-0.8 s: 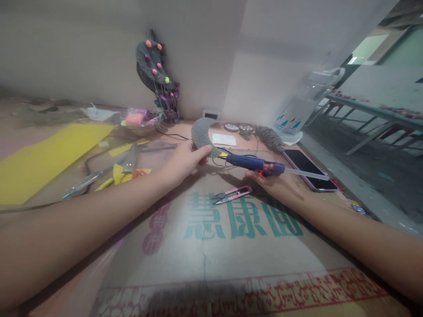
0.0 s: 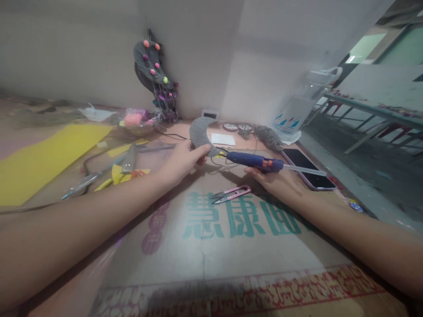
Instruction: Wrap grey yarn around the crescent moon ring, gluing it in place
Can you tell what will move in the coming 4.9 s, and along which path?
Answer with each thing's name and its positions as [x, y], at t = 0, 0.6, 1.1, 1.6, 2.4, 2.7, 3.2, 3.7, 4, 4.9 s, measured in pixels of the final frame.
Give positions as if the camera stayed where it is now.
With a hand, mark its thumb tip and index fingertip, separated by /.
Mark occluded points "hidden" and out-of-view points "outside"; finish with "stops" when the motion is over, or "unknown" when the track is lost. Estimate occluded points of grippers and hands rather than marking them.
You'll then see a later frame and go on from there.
grey yarn-wrapped crescent moon: [198, 134] [198, 134] [199, 135] [198, 129] [201, 134] [202, 133] [207, 133] [207, 133] [209, 132] [213, 141]
blue hot glue gun: [255, 162] [255, 160] [255, 159] [268, 136] [244, 131] stops
left hand: [211, 147]/[204, 155] [212, 147]/[205, 156] [213, 148]/[205, 157] [210, 142]/[205, 152] [209, 150]/[212, 145] [211, 157]/[212, 143] [219, 161]/[215, 148] [219, 160]/[213, 150] [218, 158]/[211, 151] [212, 151]/[214, 152]

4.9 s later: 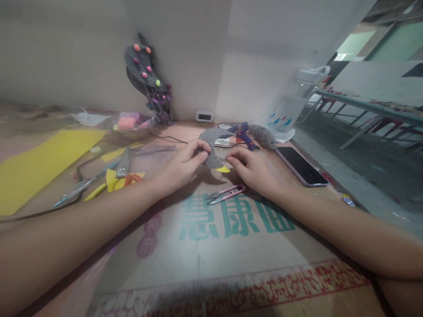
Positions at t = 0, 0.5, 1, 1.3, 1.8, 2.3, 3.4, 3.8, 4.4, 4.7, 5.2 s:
grey yarn-wrapped crescent moon: [207, 142] [201, 137] [200, 135] [201, 135] [204, 134] [206, 139] [204, 141] [205, 141] [198, 138] stops
left hand: [206, 152]/[208, 153] [203, 148]/[204, 148] [209, 153]/[206, 147] [210, 155]/[205, 148] [207, 154]/[207, 151] [210, 155]/[211, 156] [218, 162]/[208, 156] [218, 162]/[208, 156] [205, 143]/[204, 155] [209, 148]/[203, 155] [208, 147]/[206, 157]
right hand: [228, 158]/[227, 162] [233, 152]/[233, 155] [228, 159]/[227, 167] [227, 161]/[227, 168] [227, 159]/[223, 155] [226, 160]/[229, 165] [226, 157]/[230, 164] [225, 157]/[229, 164] [229, 154]/[230, 156] [223, 161]/[225, 169] [226, 159]/[227, 166]

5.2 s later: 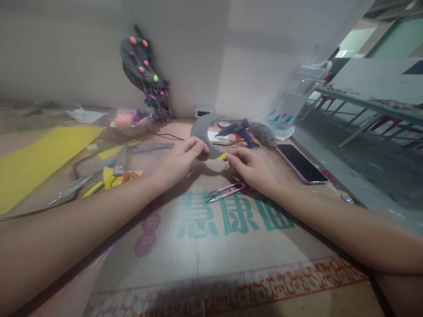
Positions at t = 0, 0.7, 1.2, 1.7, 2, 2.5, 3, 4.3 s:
grey yarn-wrapped crescent moon: [199, 133] [196, 135] [207, 144] [195, 138] [194, 134] [190, 132] [189, 131] hidden
blue hot glue gun: [238, 129] [238, 129] [238, 129] [238, 129] [238, 129] [238, 129] [239, 129] [245, 145]
left hand: [207, 144]/[205, 155] [210, 147]/[202, 160] [215, 154]/[212, 154] [210, 146]/[203, 163] [211, 146]/[203, 163] [208, 141]/[201, 159] [207, 141]/[201, 155] unknown
right hand: [226, 156]/[227, 163] [224, 159]/[223, 162] [220, 173]/[217, 176] [223, 166]/[221, 168] [220, 161]/[218, 163] [219, 181]/[219, 183] [249, 137]/[251, 129] [233, 152]/[231, 158]

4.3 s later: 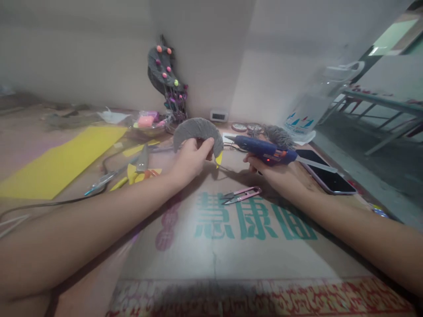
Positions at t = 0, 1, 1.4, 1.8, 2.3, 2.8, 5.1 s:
blue hot glue gun: [263, 150] [255, 162] [255, 162] [255, 161] [254, 160] [254, 159] [268, 133]
right hand: [249, 156]/[247, 161] [243, 168]/[247, 174] [242, 169]/[246, 173] [241, 167]/[243, 170] [239, 166]/[242, 167] [239, 166]/[243, 167] [255, 142]/[257, 145]

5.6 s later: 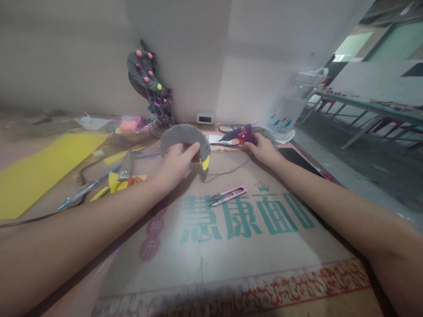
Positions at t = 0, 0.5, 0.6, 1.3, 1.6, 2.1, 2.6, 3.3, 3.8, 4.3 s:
grey yarn-wrapped crescent moon: [186, 135] [186, 135] [186, 135] [189, 135] [191, 137] [192, 138] [194, 139] [205, 145] [209, 142] [206, 146]
right hand: [245, 143]/[246, 135] [251, 138]/[257, 132] [255, 135]/[260, 133] [217, 184]/[216, 191] [226, 162]/[225, 169] [216, 176]/[224, 167] [221, 166]/[222, 167] [221, 164]/[224, 169] [224, 159]/[227, 168] [222, 161]/[227, 170]

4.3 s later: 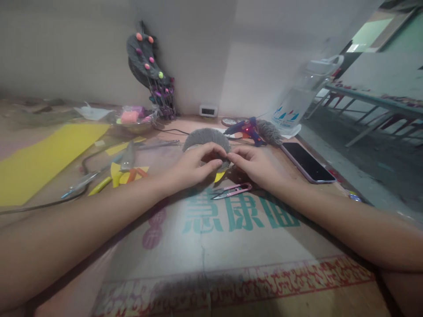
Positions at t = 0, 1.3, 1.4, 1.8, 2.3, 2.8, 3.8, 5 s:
grey yarn-wrapped crescent moon: [210, 138] [204, 133] [204, 133] [206, 131] [207, 131] [213, 135] [222, 135] [218, 135]
left hand: [220, 162]/[225, 159] [218, 157]/[220, 157] [220, 160]/[221, 157] [216, 166]/[218, 156] [213, 167]/[217, 157] [218, 171]/[220, 162] [216, 150]/[215, 151] [217, 156]/[211, 165]

